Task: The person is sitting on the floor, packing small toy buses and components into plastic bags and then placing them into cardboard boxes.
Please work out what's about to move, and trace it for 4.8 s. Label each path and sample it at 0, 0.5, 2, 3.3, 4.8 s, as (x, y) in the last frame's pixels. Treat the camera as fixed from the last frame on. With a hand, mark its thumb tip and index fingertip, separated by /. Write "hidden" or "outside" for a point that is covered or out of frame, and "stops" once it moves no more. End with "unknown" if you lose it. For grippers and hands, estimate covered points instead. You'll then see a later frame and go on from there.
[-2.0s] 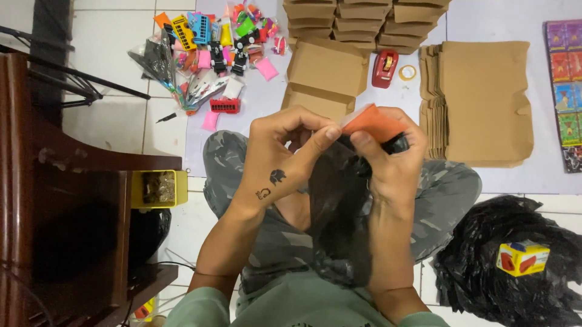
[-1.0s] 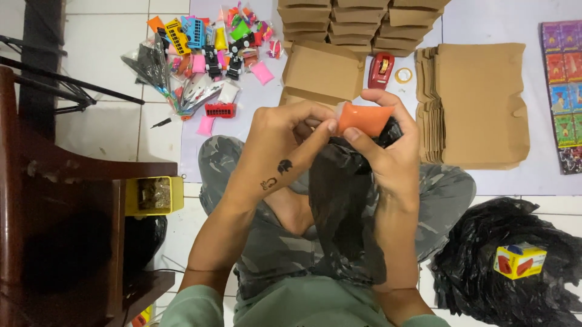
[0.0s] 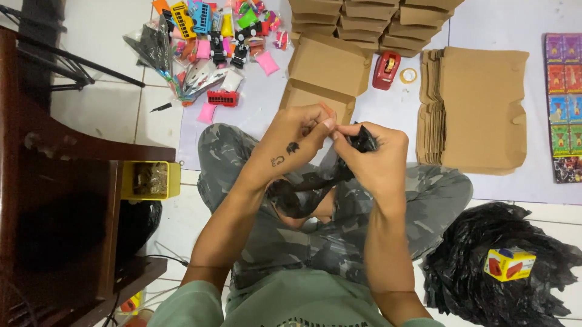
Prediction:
small zip bag of orange clay: (327, 114) (336, 127) (346, 131) (339, 113) (344, 136)
small black plastic bag: (326, 180) (333, 182) (343, 191) (335, 186) (344, 178)
left hand: (338, 119)/(331, 139) (338, 130)/(331, 145) (347, 139)/(344, 154) (344, 138)/(329, 143) (342, 146)/(344, 117)
right hand: (334, 134)/(338, 131) (347, 133)/(340, 135) (347, 146)/(353, 130) (347, 133)/(339, 132) (364, 138)/(369, 134)

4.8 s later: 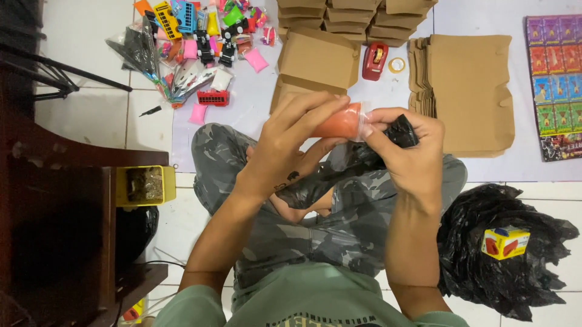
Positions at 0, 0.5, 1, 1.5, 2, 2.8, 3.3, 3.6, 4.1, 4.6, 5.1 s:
small zip bag of orange clay: (342, 123) (343, 137) (331, 123) (329, 131) (335, 130) (341, 136) (338, 138) (339, 139) (340, 146) (346, 144) (348, 137)
small black plastic bag: (344, 165) (340, 177) (336, 185) (333, 190) (336, 193) (351, 193) (352, 212) (351, 207) (348, 208) (372, 206) (382, 214)
left hand: (341, 133)/(343, 102) (344, 144)/(348, 123) (333, 133)/(334, 105) (333, 136)/(336, 114) (341, 139)/(342, 114) (353, 144)/(357, 111) (352, 142)/(356, 112) (353, 149)/(355, 113) (351, 154)/(358, 123) (362, 158)/(369, 119) (364, 149)/(377, 109)
right hand: (361, 125)/(366, 120) (349, 135)/(352, 132) (352, 143)/(346, 134) (334, 150)/(330, 139) (361, 134)/(359, 128) (363, 147)/(360, 138) (333, 162)/(338, 130) (363, 161)/(365, 131) (338, 174)/(345, 140) (355, 168)/(357, 144) (373, 130)/(367, 133)

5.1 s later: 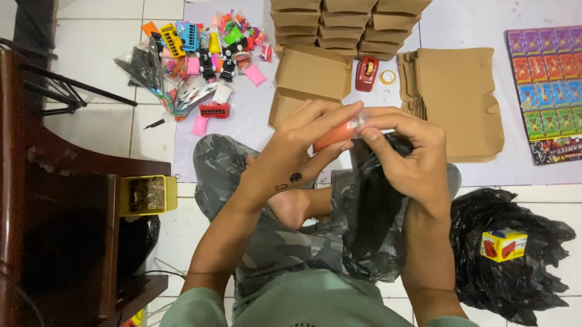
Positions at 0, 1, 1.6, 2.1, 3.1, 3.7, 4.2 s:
small zip bag of orange clay: (338, 134) (344, 131) (339, 158) (354, 215) (302, 167) (280, 122) (309, 111)
small black plastic bag: (373, 204) (353, 192) (353, 206) (371, 264) (323, 228) (296, 167) (324, 160)
left hand: (352, 143)/(362, 106) (352, 141)/(361, 104) (352, 169)/(364, 130) (368, 227)/(384, 191) (324, 185)/(321, 149) (283, 130)/(294, 100) (310, 126)/(319, 91)
right hand: (361, 128)/(356, 130) (357, 132)/(358, 125) (354, 173)/(354, 156) (384, 237)/(385, 218) (320, 181)/(319, 163) (299, 127)/(290, 124) (329, 108)/(334, 92)

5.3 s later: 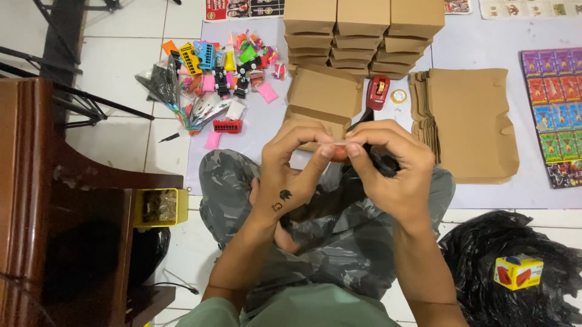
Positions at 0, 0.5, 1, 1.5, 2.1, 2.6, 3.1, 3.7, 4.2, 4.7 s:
small zip bag of orange clay: (338, 151) (352, 179) (374, 142) (385, 128) (370, 134) (363, 138) (364, 145) (356, 136) (357, 135) (364, 142)
small black plastic bag: (340, 193) (345, 215) (354, 199) (363, 189) (366, 186) (340, 198) (347, 200) (354, 203) (348, 205) (343, 211)
left hand: (332, 144)/(332, 139) (345, 175)/(357, 169) (360, 132)/(370, 124) (386, 136)/(386, 112) (365, 138)/(363, 114) (362, 139)/(360, 123) (361, 145)/(360, 131) (347, 129)/(349, 119) (363, 137)/(363, 124) (365, 147)/(363, 124)
right hand: (348, 136)/(345, 142) (362, 167)/(362, 170) (359, 147)/(365, 131) (372, 129)/(377, 131) (364, 129)/(358, 134) (360, 134)/(361, 139) (369, 138)/(364, 139) (353, 146)/(362, 121) (362, 142)/(361, 142) (366, 145)/(360, 159)

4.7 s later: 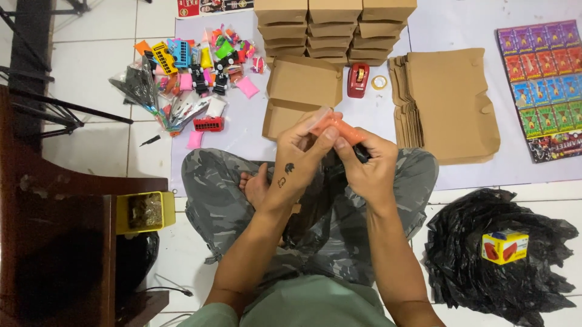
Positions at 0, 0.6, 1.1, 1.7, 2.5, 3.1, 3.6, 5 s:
small zip bag of orange clay: (335, 126) (337, 137) (345, 147) (332, 134) (274, 132) (287, 133) (305, 90) (306, 39)
small black plastic bag: (318, 198) (323, 202) (325, 208) (332, 192) (290, 193) (295, 186) (307, 160) (308, 141)
left hand: (336, 131)/(334, 109) (329, 131)/(333, 127) (334, 137)/(337, 126) (336, 138)/(332, 140) (276, 138)/(272, 123) (287, 135)/(289, 139) (306, 82)/(304, 79) (320, 30)/(329, 51)
right hand: (335, 129)/(332, 144) (336, 142)/(335, 162) (337, 148)/(336, 168) (336, 128)/(326, 131) (273, 132)/(263, 118) (276, 124)/(288, 143) (307, 90)/(312, 74) (298, 47)/(299, 79)

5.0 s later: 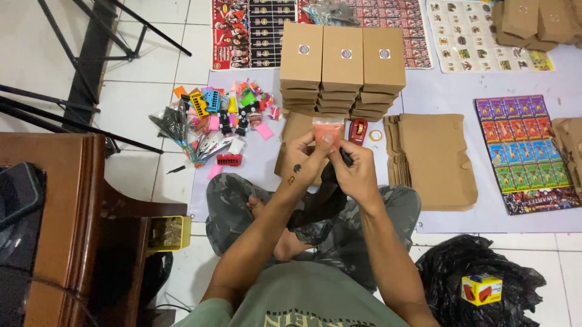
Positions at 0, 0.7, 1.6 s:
small zip bag of orange clay: (327, 134) (322, 148) (280, 154)
small black plastic bag: (324, 198) (320, 214) (349, 177)
left hand: (337, 130)/(341, 141) (326, 146)/(327, 160) (281, 161)/(288, 144)
right hand: (321, 138)/(320, 157) (323, 158)/(330, 182) (387, 134)/(389, 125)

